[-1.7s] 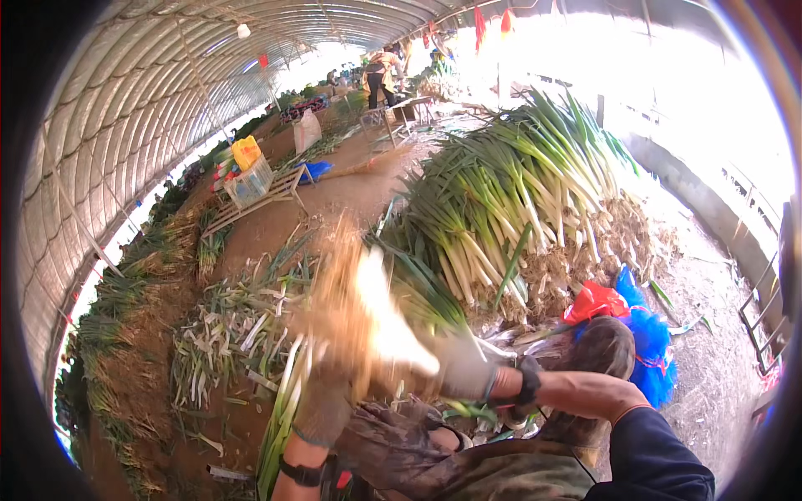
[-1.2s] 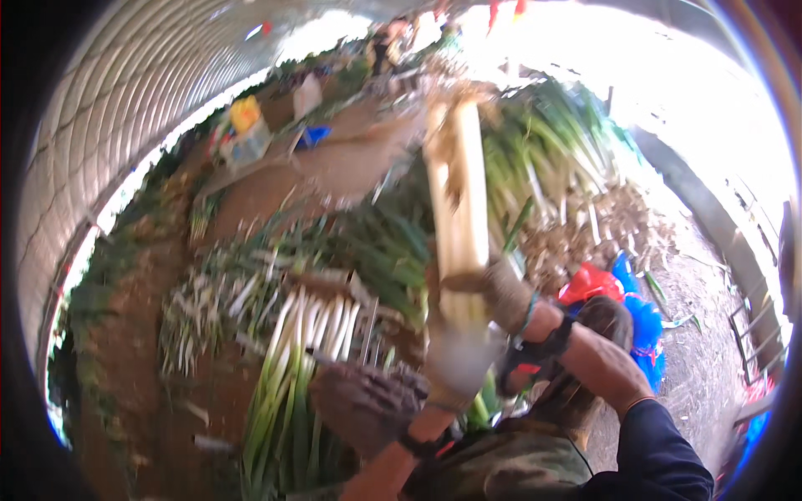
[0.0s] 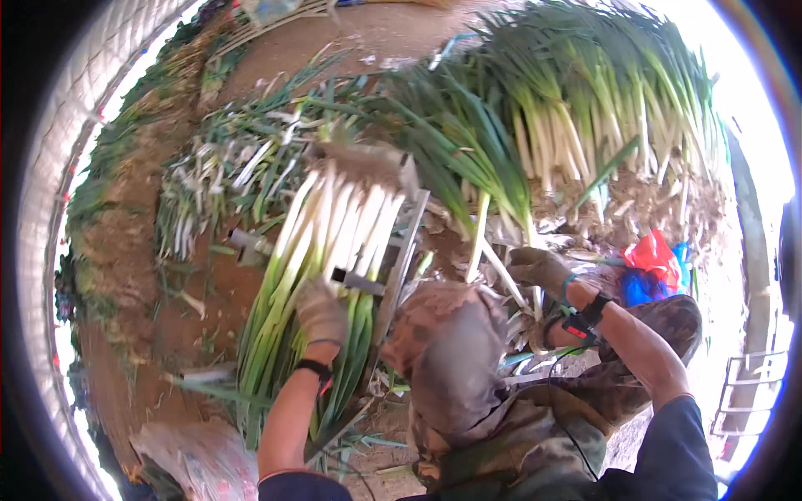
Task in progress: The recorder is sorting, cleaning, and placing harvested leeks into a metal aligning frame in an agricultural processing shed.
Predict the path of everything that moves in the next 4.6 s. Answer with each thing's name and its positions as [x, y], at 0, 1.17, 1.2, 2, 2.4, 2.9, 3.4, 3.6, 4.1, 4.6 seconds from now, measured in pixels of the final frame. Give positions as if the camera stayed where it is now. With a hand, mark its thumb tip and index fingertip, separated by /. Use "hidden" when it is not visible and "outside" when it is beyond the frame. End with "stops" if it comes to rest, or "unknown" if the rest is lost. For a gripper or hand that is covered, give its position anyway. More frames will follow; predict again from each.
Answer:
bunch of leeks: hidden [533, 127] [525, 134] [508, 155] [535, 186] [536, 238] [465, 194] [463, 226] [469, 188] [488, 215]
leek with loose white sheath: hidden hidden hidden [629, 90] [614, 149] [544, 189] [490, 143] [494, 182] [494, 144] [496, 192]
left hand: [336, 293]/[315, 275] [545, 183]/[536, 185] [545, 187]/[538, 193] [533, 198]/[529, 193] [561, 229]/[559, 225] [556, 264]/[550, 267] [484, 251]/[478, 240] [483, 271]/[473, 263] [482, 227]/[486, 221] [512, 254]/[510, 252]
right hand: [511, 273]/[505, 266] [545, 215]/[553, 207] [541, 236]/[546, 225] [624, 155]/[639, 149] [585, 254]/[598, 235] [559, 316]/[558, 299] [576, 263]/[589, 230] [557, 265]/[558, 243] [578, 201]/[564, 206] [536, 239]/[536, 238]

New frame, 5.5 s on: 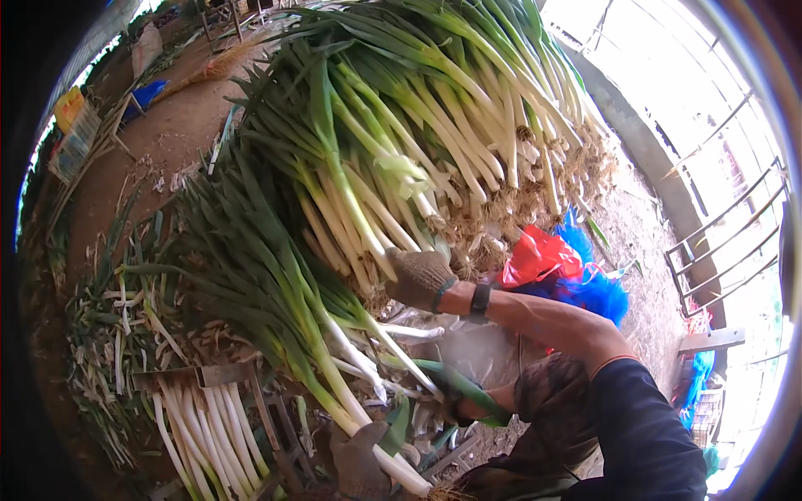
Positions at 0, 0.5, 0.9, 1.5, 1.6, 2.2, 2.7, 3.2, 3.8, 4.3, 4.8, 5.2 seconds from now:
bunch of leeks: [320, 369] [316, 375] [318, 380] [310, 387] [309, 386] [346, 415] [375, 441] outside outside [395, 439] [580, 442] [586, 490]
slender leek: [338, 175] [304, 252] [304, 252] [304, 252] [304, 252] hidden hidden hidden hidden hidden hidden hidden
slender leek: hidden hidden [361, 109] [351, 133] [356, 135] [352, 283] stops
left hand: [381, 423]/[378, 414] [377, 426]/[378, 417] [378, 428]/[374, 419] [373, 437]/[362, 424] [372, 438]/[362, 426] [394, 434]/[387, 423] [415, 454]/[415, 447] outside outside outside outside outside/[364, 486]
right hand: [390, 283]/[396, 257] [388, 242]/[389, 224] [422, 198]/[424, 177] [409, 244]/[411, 230] [413, 235]/[415, 227] [460, 395]/[431, 365] outside/[426, 488] outside [436, 495]/[421, 499] [415, 443]/[402, 420] [561, 478]/[570, 410] unknown

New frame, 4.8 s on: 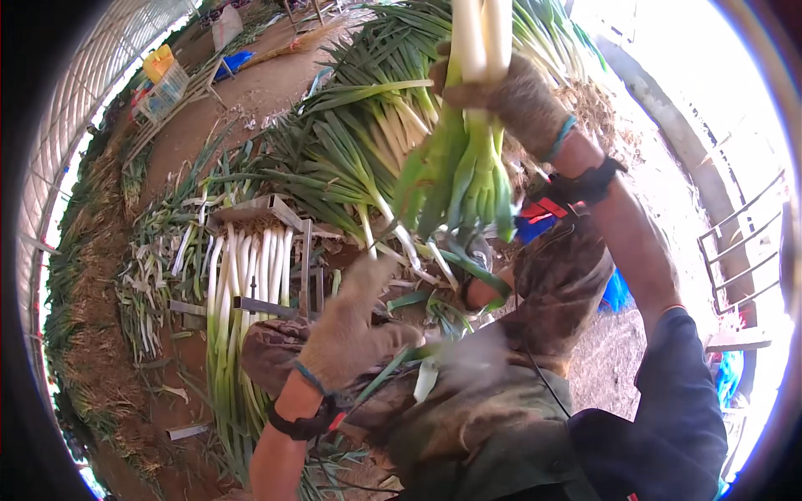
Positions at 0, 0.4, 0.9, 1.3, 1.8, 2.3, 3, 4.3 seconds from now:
bunch of leeks: [476, 113] [475, 130] [531, 132] [573, 137] [510, 151] [461, 183] [444, 203] [229, 11]
left hand: [415, 332]/[389, 259] [371, 250]/[366, 213] [401, 224]/[382, 196] [326, 257]/[319, 259] [505, 262]/[495, 235] [462, 266]/[459, 247] [452, 296]/[455, 252] unknown
right hand: [445, 91]/[441, 64] [481, 84]/[438, 31] [555, 94]/[497, 39] [592, 106]/[534, 44] [427, 187]/[428, 112] [436, 181]/[417, 146] [439, 214]/[425, 197] [130, 293]/[92, 212]

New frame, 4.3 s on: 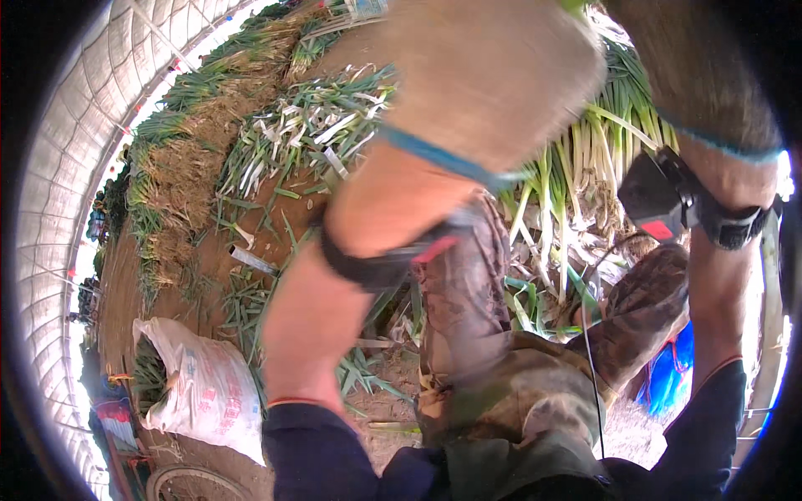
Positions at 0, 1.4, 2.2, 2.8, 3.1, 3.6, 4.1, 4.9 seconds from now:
bunch of leeks: [579, 8] [335, 204] [374, 197] [415, 170] [415, 170] hidden hidden hidden
leek with loose white sheath: [513, 197] [513, 197] [513, 197] [513, 197] [510, 197] [516, 190] [502, 215] hidden
left hand: [532, 11]/outside [331, 231]/[321, 212] [339, 247]/[327, 207] [345, 183]/[343, 168] [509, 207]/[484, 202] [506, 215]/[511, 229] [505, 238]/[509, 241] [512, 282]/[511, 277]
right hand: [524, 73]/[485, 15] [396, 197]/[378, 193] [378, 203]/[378, 187] [530, 267]/[540, 266] [509, 241]/[522, 226] [514, 248]/[510, 246] [507, 346]/[499, 345] [505, 286]/[508, 284]

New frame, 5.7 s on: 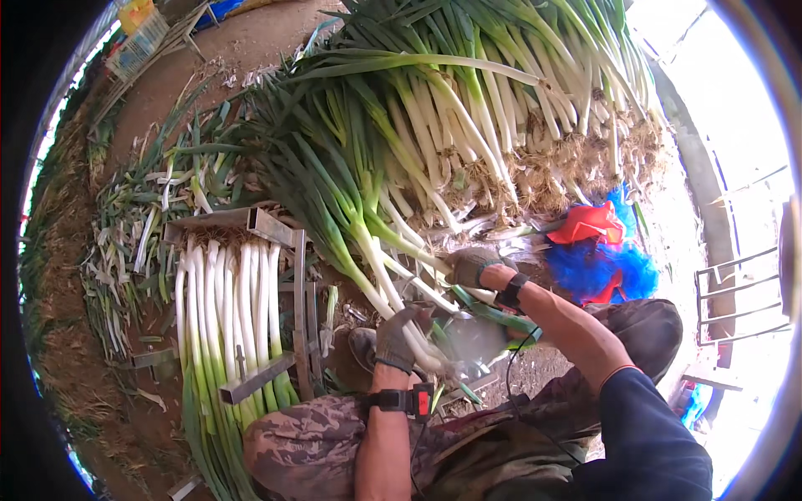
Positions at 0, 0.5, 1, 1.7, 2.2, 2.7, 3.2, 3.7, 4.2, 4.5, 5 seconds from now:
bunch of leeks: [370, 263] [378, 323] [432, 439] [546, 474] [523, 452] [610, 438] [588, 495] hidden hidden hidden hidden
left hand: [409, 308]/[413, 305] [411, 348]/[425, 348] outside/[344, 445] [550, 460]/[517, 432] [508, 489]/[480, 425] [569, 429]/[559, 385] [578, 463]/[577, 414] unknown
right hand: [439, 283]/[446, 270] [428, 318]/[413, 270] [417, 486]/[395, 443] unknown

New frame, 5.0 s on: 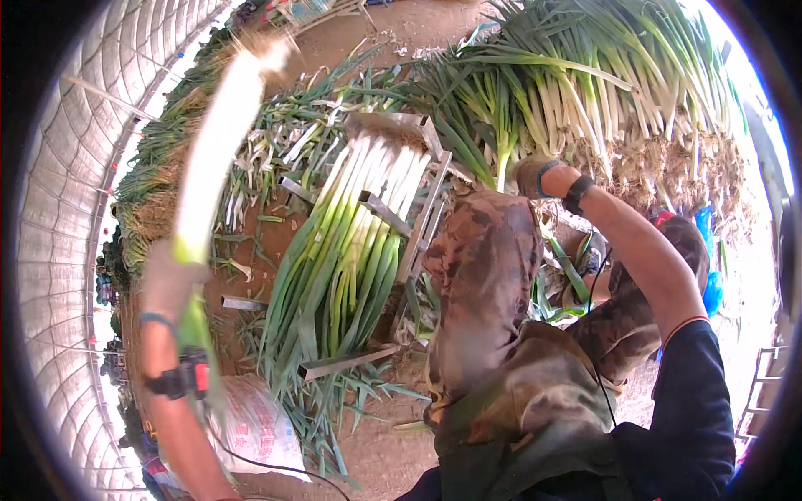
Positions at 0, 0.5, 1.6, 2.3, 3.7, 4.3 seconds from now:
bunch of leeks: [190, 244] [374, 213] [395, 194] [399, 181] stops
leafy leek: hidden hidden hidden [573, 86] [517, 99] [514, 81]
small bunch of leeks: hidden hidden hidden hidden [536, 40] [533, 55]
left hand: [195, 269]/[182, 253] [386, 224]/[379, 228] [390, 256]/[394, 225] [404, 231]/[405, 214] [494, 78]/[491, 80] [482, 91]/[476, 82]
right hand: [525, 189]/[516, 182] [474, 217]/[470, 210] [419, 211]/[403, 193] [614, 91]/[616, 90] [532, 167]/[538, 159] [557, 124]/[561, 105]

